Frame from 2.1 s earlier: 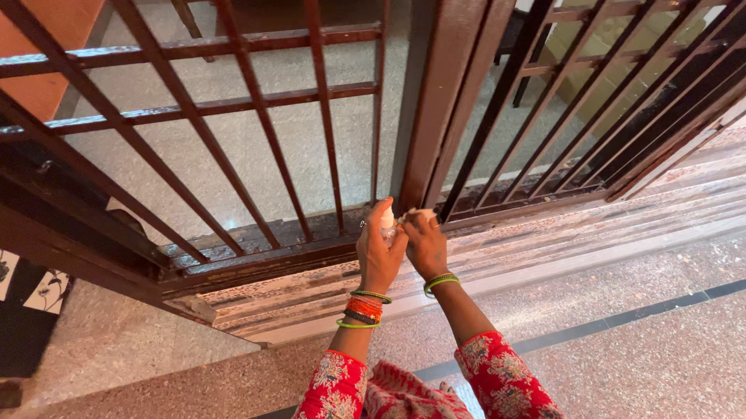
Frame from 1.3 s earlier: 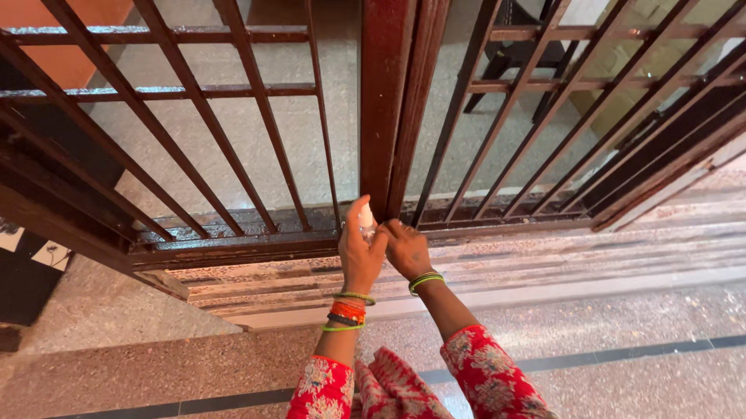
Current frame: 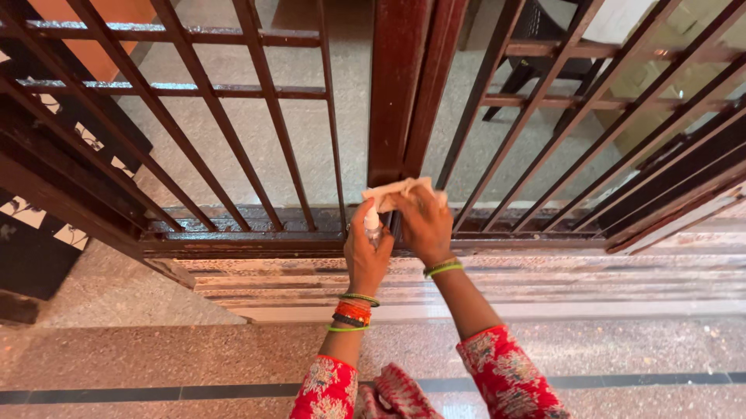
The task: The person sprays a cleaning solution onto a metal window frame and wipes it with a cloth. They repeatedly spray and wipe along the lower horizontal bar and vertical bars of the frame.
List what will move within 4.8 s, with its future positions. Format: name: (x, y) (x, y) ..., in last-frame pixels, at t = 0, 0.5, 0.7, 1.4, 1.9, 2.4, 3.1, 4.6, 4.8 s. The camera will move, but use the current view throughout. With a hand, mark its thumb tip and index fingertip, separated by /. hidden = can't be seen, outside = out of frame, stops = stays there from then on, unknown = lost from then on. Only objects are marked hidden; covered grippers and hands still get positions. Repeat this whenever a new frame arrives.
small white spray bottle: (373, 225) (362, 222) (363, 225) (354, 227) (351, 227) (355, 224) (374, 232) (386, 234) (387, 235)
white wiping cloth: (396, 192) (391, 212) (395, 173) (425, 161) (394, 237) (398, 195) (403, 212) (424, 194) (431, 151)
left hand: (386, 229)/(368, 200) (376, 226)/(359, 199) (376, 229)/(360, 202) (367, 228)/(351, 204) (365, 225)/(348, 202) (368, 228)/(351, 202) (385, 232)/(373, 209) (396, 236)/(385, 213) (398, 235)/(386, 213)
right hand: (402, 208)/(395, 195) (402, 206)/(398, 200) (405, 178)/(402, 167) (418, 182)/(416, 160) (392, 248)/(387, 239) (374, 210)/(389, 203) (396, 226)/(403, 209) (425, 201)/(420, 197) (430, 165)/(440, 139)

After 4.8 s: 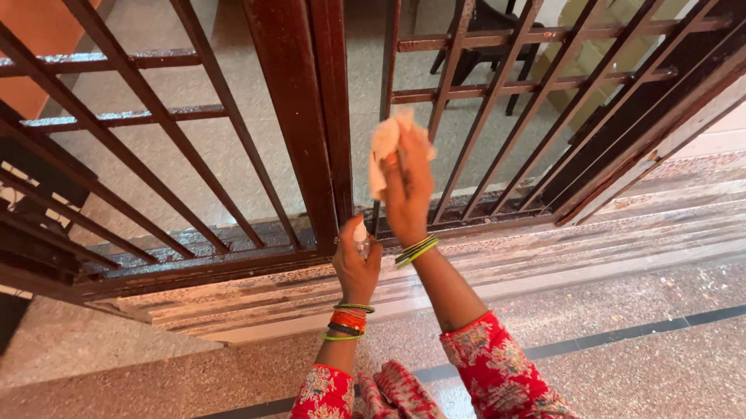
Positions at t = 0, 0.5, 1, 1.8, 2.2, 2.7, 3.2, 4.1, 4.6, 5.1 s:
small white spray bottle: (361, 237) (361, 238) (362, 237) (367, 232) (379, 228) (390, 232) (397, 230) (407, 237) (402, 237) (402, 229)
white wiping cloth: (394, 149) (385, 189) (393, 224) (407, 174) (405, 222) (422, 164) (411, 200) (438, 213) (427, 203) (435, 215)
left hand: (372, 237)/(357, 216) (373, 237)/(356, 214) (373, 237)/(358, 213) (378, 234)/(363, 210) (388, 232)/(376, 208) (401, 235)/(388, 208) (406, 233)/(394, 208) (415, 236)/(403, 213) stops
right hand: (394, 163)/(401, 137) (389, 195)/(393, 175) (391, 231)/(386, 221) (401, 194)/(398, 181) (405, 242)/(397, 229) (427, 192)/(422, 169) (407, 229)/(410, 198) (439, 225)/(439, 211) (429, 207)/(430, 188) (437, 228)/(431, 213)

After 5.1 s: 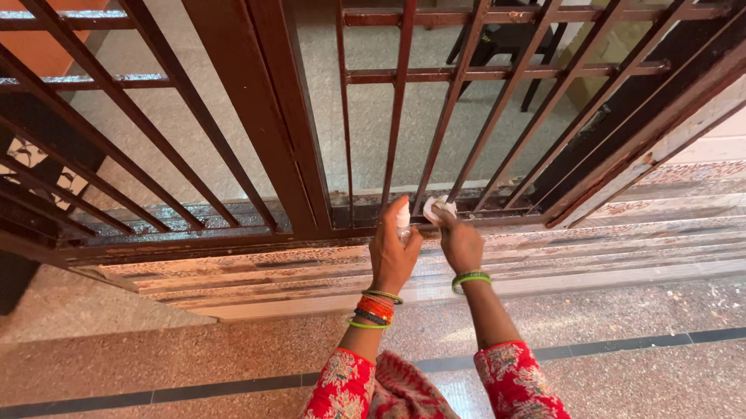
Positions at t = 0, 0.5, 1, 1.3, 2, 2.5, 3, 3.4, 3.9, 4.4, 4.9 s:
small white spray bottle: (403, 221) (405, 229) (411, 229) (422, 223) (445, 218) (454, 217) (459, 209) (467, 206) (472, 210) stops
white wiping cloth: (438, 209) (460, 144) (464, 160) (466, 163) (486, 157) (475, 171) (503, 174) (484, 202) (515, 142) (527, 126) (496, 202)
left hand: (413, 227)/(402, 200) (415, 236)/(408, 207) (421, 234)/(413, 207) (433, 228)/(422, 201) (454, 226)/(441, 199) (463, 220)/(454, 192) (468, 214)/(460, 185) (474, 212)/(467, 186) (480, 214)/(473, 187) stops
right hand: (439, 222)/(435, 207) (462, 165)/(461, 146) (464, 178)/(460, 160) (468, 177)/(467, 166) (494, 164)/(488, 150) (472, 188)/(473, 166) (509, 186)/(507, 169) (491, 211)/(490, 200) (523, 164)/(522, 148) (539, 148)/(545, 131) (508, 206)/(508, 193)

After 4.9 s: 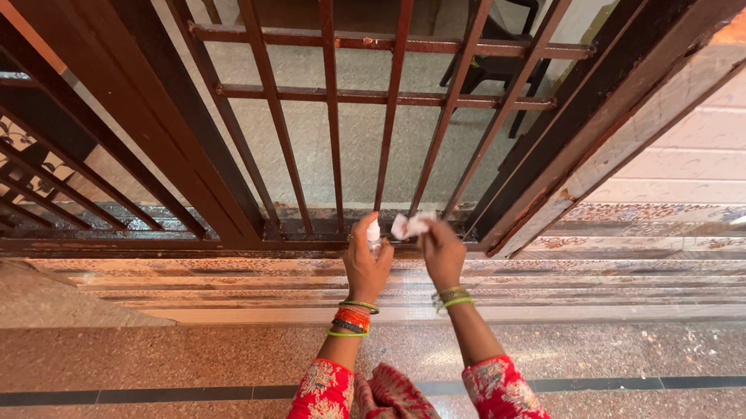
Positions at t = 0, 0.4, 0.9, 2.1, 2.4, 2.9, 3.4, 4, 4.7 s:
small white spray bottle: (373, 235) (379, 239) (381, 242) (406, 242) (407, 241) (414, 240) (412, 240) (401, 237) (391, 228)
white wiping cloth: (410, 226) (406, 215) (409, 231) (458, 177) (446, 217) (439, 226) (430, 229) (430, 220) (430, 218)
left hand: (384, 242)/(372, 215) (390, 242)/(375, 217) (392, 244)/(380, 221) (415, 248)/(406, 219) (417, 247)/(407, 220) (423, 244)/(412, 218) (423, 246)/(411, 219) (414, 243)/(402, 214) (404, 237)/(392, 207)
right hand: (422, 232)/(422, 218) (417, 222)/(418, 210) (418, 235)/(417, 227) (459, 189)/(457, 174) (449, 228)/(449, 216) (450, 232)/(453, 219) (441, 223)/(443, 217) (442, 230)/(447, 232) (445, 220)/(445, 217)

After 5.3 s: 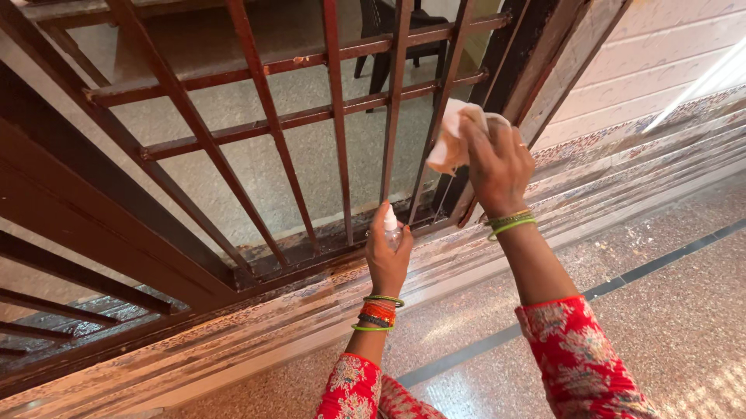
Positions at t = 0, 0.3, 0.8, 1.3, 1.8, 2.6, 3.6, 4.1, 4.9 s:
small white spray bottle: (392, 227) (394, 233) (416, 235) (417, 242) (422, 242) (413, 250) (391, 266) (386, 267) (392, 261)
white wiping cloth: (457, 135) (427, 208) (439, 170) (446, 176) (437, 212) (417, 193) (399, 231) (408, 211) (440, 237)
left hand: (407, 229)/(386, 202) (409, 234)/(390, 209) (429, 237)/(410, 213) (430, 240)/(410, 219) (433, 239)/(413, 219) (422, 244)/(403, 226) (403, 265)/(383, 247) (395, 264)/(377, 247) (403, 263)/(384, 244)
right hand: (471, 141)/(463, 122) (438, 216)/(428, 200) (449, 184)/(442, 168) (462, 183)/(456, 173) (439, 226)/(435, 216) (416, 201)/(407, 185) (401, 230)/(394, 227) (410, 206)/(401, 205) (439, 248)/(444, 242)

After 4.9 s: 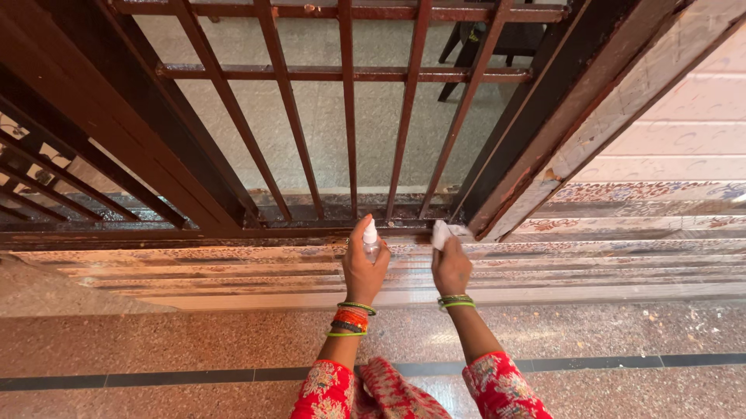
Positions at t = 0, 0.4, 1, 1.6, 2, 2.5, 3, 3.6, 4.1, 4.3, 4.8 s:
small white spray bottle: (371, 237) (364, 243) (360, 244) (365, 245) (364, 245) (358, 246) (351, 245) (300, 243) (291, 245) (285, 244) (293, 244)
white wiping cloth: (441, 234) (415, 231) (398, 238) (384, 235) (430, 232) (419, 231) (424, 229) (413, 239) (349, 232) (433, 227) (358, 227)
left hand: (383, 244)/(366, 218) (377, 244)/(358, 221) (373, 247)/(355, 223) (378, 247)/(360, 224) (378, 248)/(360, 225) (372, 248)/(354, 226) (364, 248)/(347, 225) (314, 247)/(296, 223) (305, 248)/(290, 222) (299, 248)/(284, 223) (306, 249)/(290, 223)
right hand: (435, 245)/(443, 240) (409, 243)/(412, 220) (403, 255)/(402, 245) (391, 254)/(391, 247) (425, 242)/(430, 228) (422, 245)/(427, 227) (425, 238)/(429, 225) (411, 243)/(419, 237) (350, 245)/(352, 234) (420, 237)/(428, 227) (366, 234)/(366, 227)

